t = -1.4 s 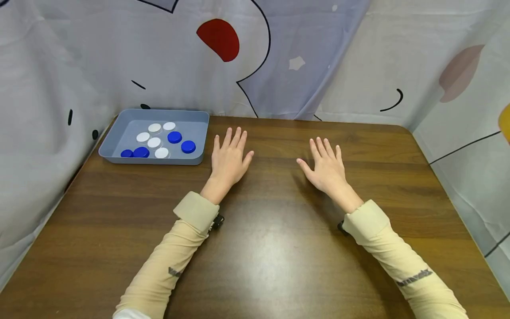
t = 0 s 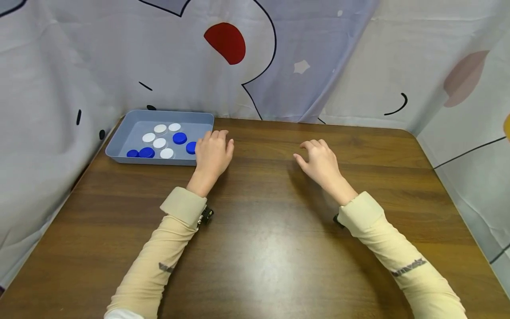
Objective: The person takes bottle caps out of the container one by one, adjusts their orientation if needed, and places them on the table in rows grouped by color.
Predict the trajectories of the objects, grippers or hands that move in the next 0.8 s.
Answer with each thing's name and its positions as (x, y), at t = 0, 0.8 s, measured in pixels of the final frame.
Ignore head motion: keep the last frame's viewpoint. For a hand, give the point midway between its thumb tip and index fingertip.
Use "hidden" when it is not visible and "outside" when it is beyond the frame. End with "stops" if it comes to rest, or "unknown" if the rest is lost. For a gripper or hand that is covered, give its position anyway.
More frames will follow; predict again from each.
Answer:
left hand: (228, 137) (210, 139)

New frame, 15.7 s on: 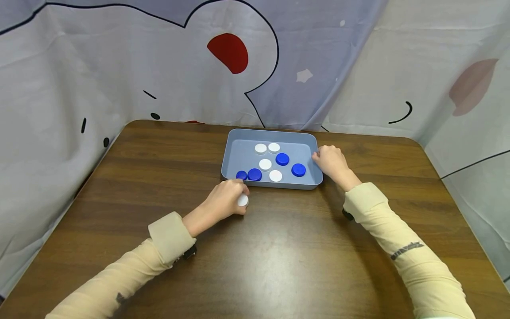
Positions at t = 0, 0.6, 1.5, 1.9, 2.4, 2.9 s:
left hand: (244, 201) (243, 201) (244, 201) (243, 197) (248, 181) (253, 172)

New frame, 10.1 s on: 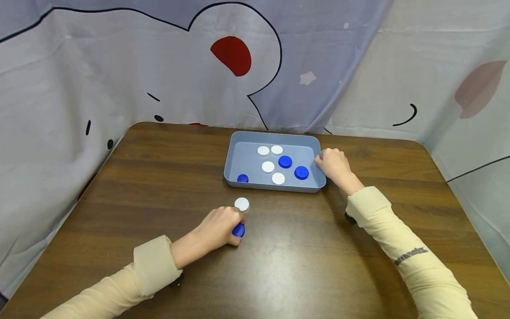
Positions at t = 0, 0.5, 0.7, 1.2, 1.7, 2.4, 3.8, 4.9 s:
left hand: (238, 231) (240, 232) (240, 232) (242, 231) (250, 211) (258, 187) (267, 165) (269, 169)

